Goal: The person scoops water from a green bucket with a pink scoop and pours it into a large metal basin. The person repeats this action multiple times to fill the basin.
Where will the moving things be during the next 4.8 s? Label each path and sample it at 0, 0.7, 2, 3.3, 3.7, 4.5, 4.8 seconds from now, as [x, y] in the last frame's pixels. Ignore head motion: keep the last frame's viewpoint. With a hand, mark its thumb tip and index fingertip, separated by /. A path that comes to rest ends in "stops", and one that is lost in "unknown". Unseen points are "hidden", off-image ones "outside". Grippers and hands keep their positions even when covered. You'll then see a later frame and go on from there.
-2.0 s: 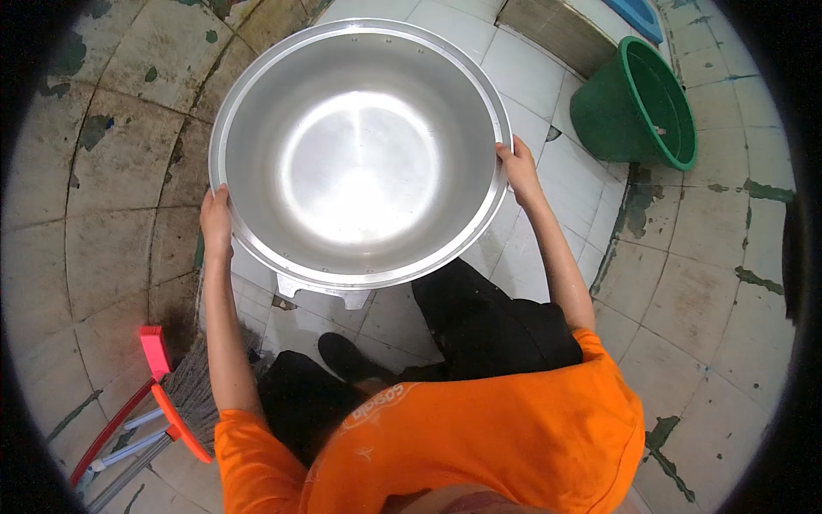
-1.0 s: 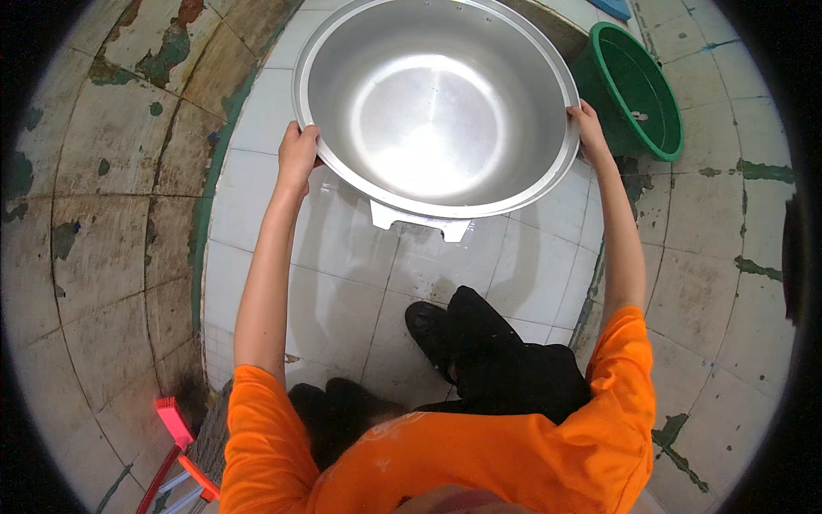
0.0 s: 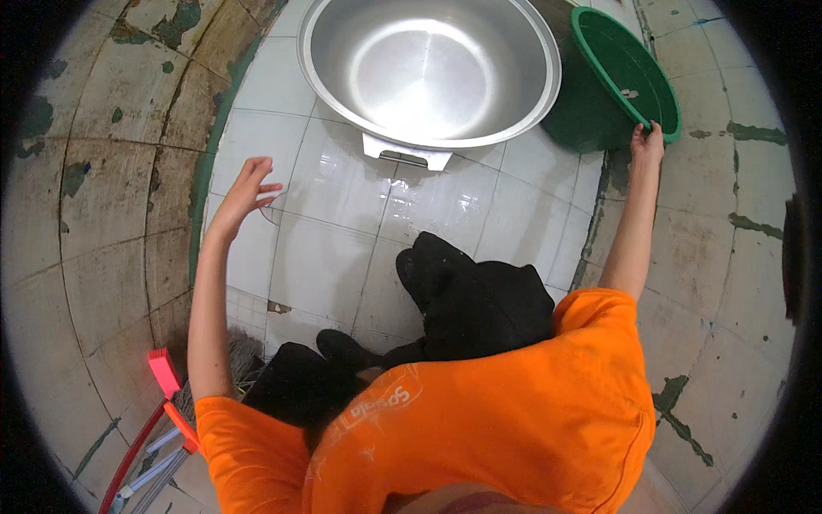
green plastic bucket: [613, 84] [621, 234] [249, 106] [225, 109] [222, 97] [235, 102] [245, 100]
left hand: [268, 160]/[271, 161] [407, 162]/[422, 164] [205, 180]/[195, 181] [205, 165]/[200, 166] [207, 179]/[215, 179] [198, 166]/[195, 177] [231, 164]/[233, 166]
right hand: [652, 119]/[649, 122] [740, 280]/[731, 262] [309, 18]/[317, 9] unknown

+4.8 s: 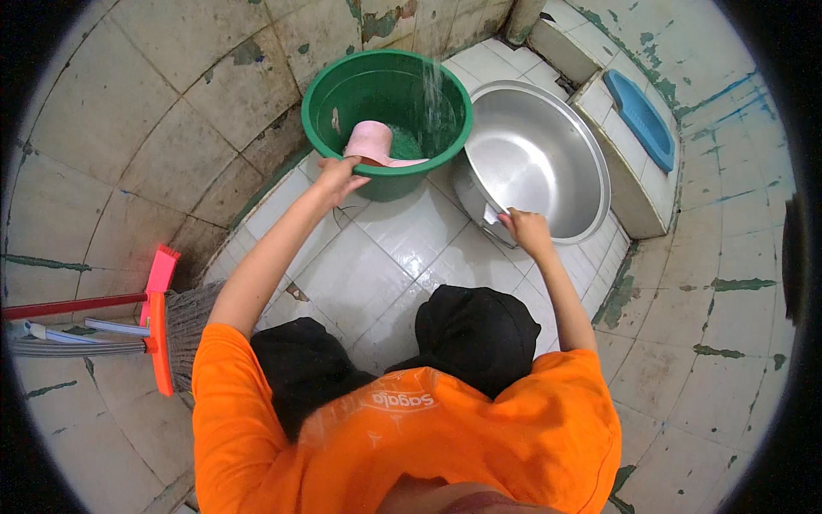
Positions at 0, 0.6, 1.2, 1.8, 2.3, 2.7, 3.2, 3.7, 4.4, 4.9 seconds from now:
large metal basin: [530, 164] [547, 165] [557, 166] stops
green plastic bucket: [387, 120] [412, 126] [430, 120] stops
left hand: [357, 156]/[351, 159] [443, 180]/[446, 178] [497, 174]/[498, 175] [368, 285]/[363, 288] [288, 335]/[264, 342] [284, 364]/[279, 358] [294, 445]/[294, 451] outside outside/[445, 489] outside
right hand: [503, 218]/[514, 218] [551, 236]/[557, 231] [571, 237]/[576, 232] [521, 244]/[520, 245] [463, 289]/[467, 280] [475, 320]/[486, 284] [492, 381]/[497, 378] outside outside [410, 478]/[411, 445]

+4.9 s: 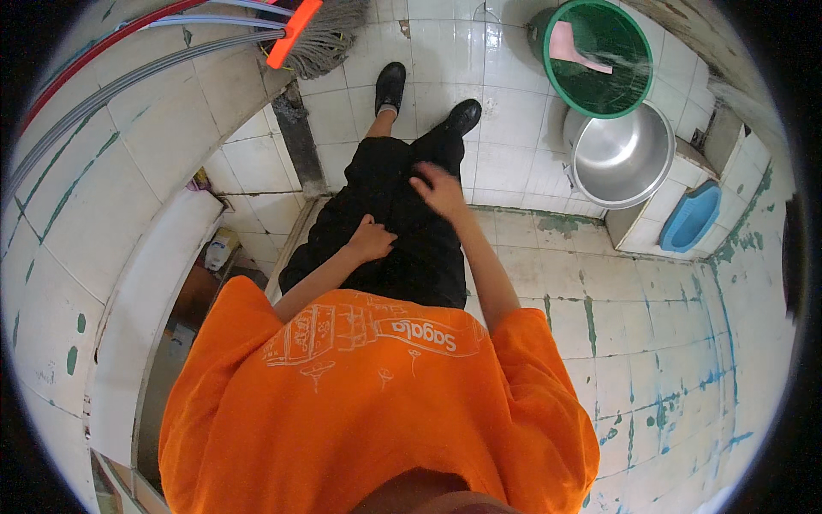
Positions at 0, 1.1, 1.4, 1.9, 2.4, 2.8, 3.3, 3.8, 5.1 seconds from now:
left hand: [388, 249]/[390, 240] [400, 268]/[403, 253] [415, 266]/[420, 253] [401, 273]/[401, 263] [394, 276]/[398, 265] [389, 273]/[395, 261] [391, 272]/[395, 259] [357, 170]/[356, 151] [412, 209]/[421, 196]
right hand: [412, 193]/[419, 177] [427, 244]/[435, 232] [417, 259]/[414, 248] [412, 230]/[408, 218] [450, 220]/[457, 210] [437, 233]/[444, 227] [434, 227]/[443, 219] [398, 246]/[402, 244] [582, 61]/[588, 52]

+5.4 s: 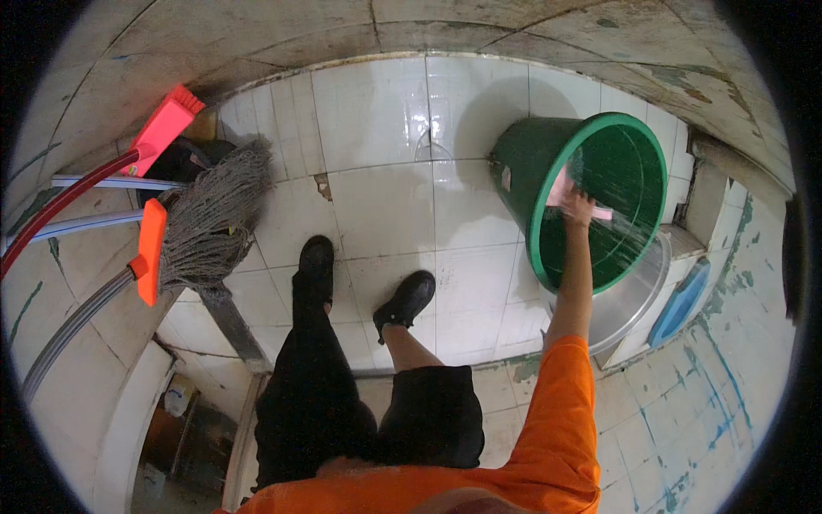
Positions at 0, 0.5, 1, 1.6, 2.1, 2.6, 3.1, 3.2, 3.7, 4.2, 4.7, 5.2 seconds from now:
pink plastic scoop: [561, 190] [557, 178] [638, 226] [419, 104] [293, 171] [260, 264] [505, 461] [564, 473] [504, 475] [462, 480] [474, 496] [538, 460]
left hand: [366, 468]/[372, 449] [369, 489]/[370, 471] [371, 490]/[380, 465] outside/[374, 494] outside/[379, 496] outside/[361, 497] [304, 503]/[301, 483] [285, 498]/[281, 477] [263, 494]/[260, 476] [231, 466]/[225, 441] [248, 475]/[244, 448] [282, 480]/[273, 457]
right hand: [561, 195]/[569, 184] [527, 190]/[531, 201] [606, 240]/[598, 256] [448, 135]/[462, 127] [388, 184]/[405, 159] [369, 252]/[370, 227] [517, 348]/[539, 330] [537, 383]/[559, 368] [477, 455]/[490, 448] [436, 452]/[443, 447] [447, 467]/[451, 464] [501, 435]/[495, 424]

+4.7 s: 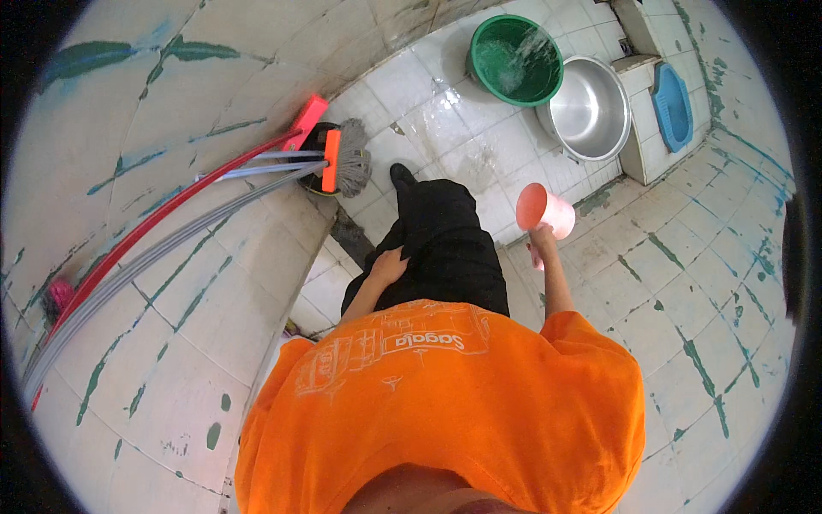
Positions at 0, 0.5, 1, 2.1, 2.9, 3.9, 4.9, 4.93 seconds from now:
pink plastic scoop: [545, 211] [536, 156] [527, 92] [498, 67] [535, 107] [385, 220] [420, 265] [427, 269]
left hand: [410, 257]/[405, 246] [431, 230]/[422, 226] [417, 227]/[408, 219] [388, 181]/[394, 171] [381, 162]/[381, 151] [394, 110]/[398, 104] stops
right hand: [532, 225]/[537, 230] [533, 167]/[534, 173] [520, 113]/[525, 110] [489, 68]/[492, 66] [514, 132]/[525, 128] [363, 220]/[370, 227] [416, 274]/[410, 272] [425, 276]/[419, 274]

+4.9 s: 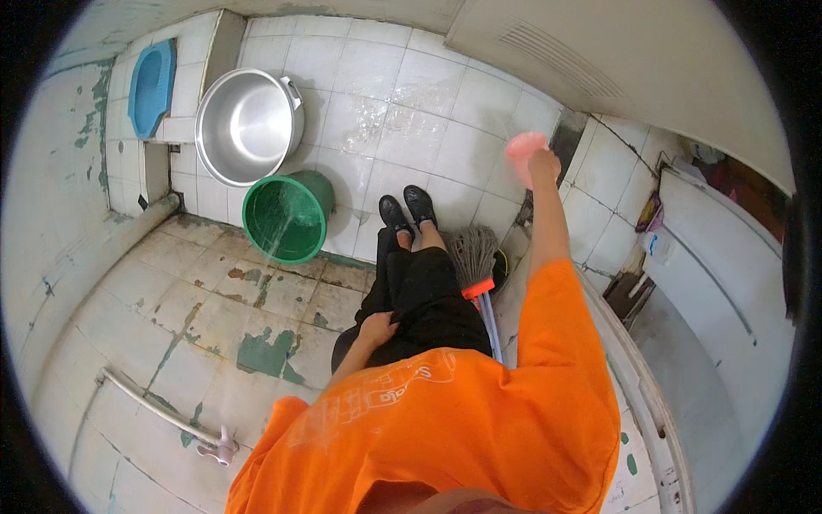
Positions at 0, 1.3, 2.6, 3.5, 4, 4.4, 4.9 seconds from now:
pink plastic scoop: [527, 157] [428, 117] [410, 50] [286, 207] [300, 197] [304, 226] [309, 241]
left hand: [398, 324]/[391, 315] [406, 310]/[400, 302] [515, 154]/[512, 161] [485, 169]/[492, 172] [443, 157]/[447, 155] [455, 155]/[462, 157] [450, 145]/[461, 147]
right hand: [536, 158]/[537, 161] [428, 119]/[436, 119] [427, 38]/[425, 25] [303, 193]/[300, 189] [306, 189]/[304, 189] [305, 206]/[302, 206] [301, 218]/[293, 220]

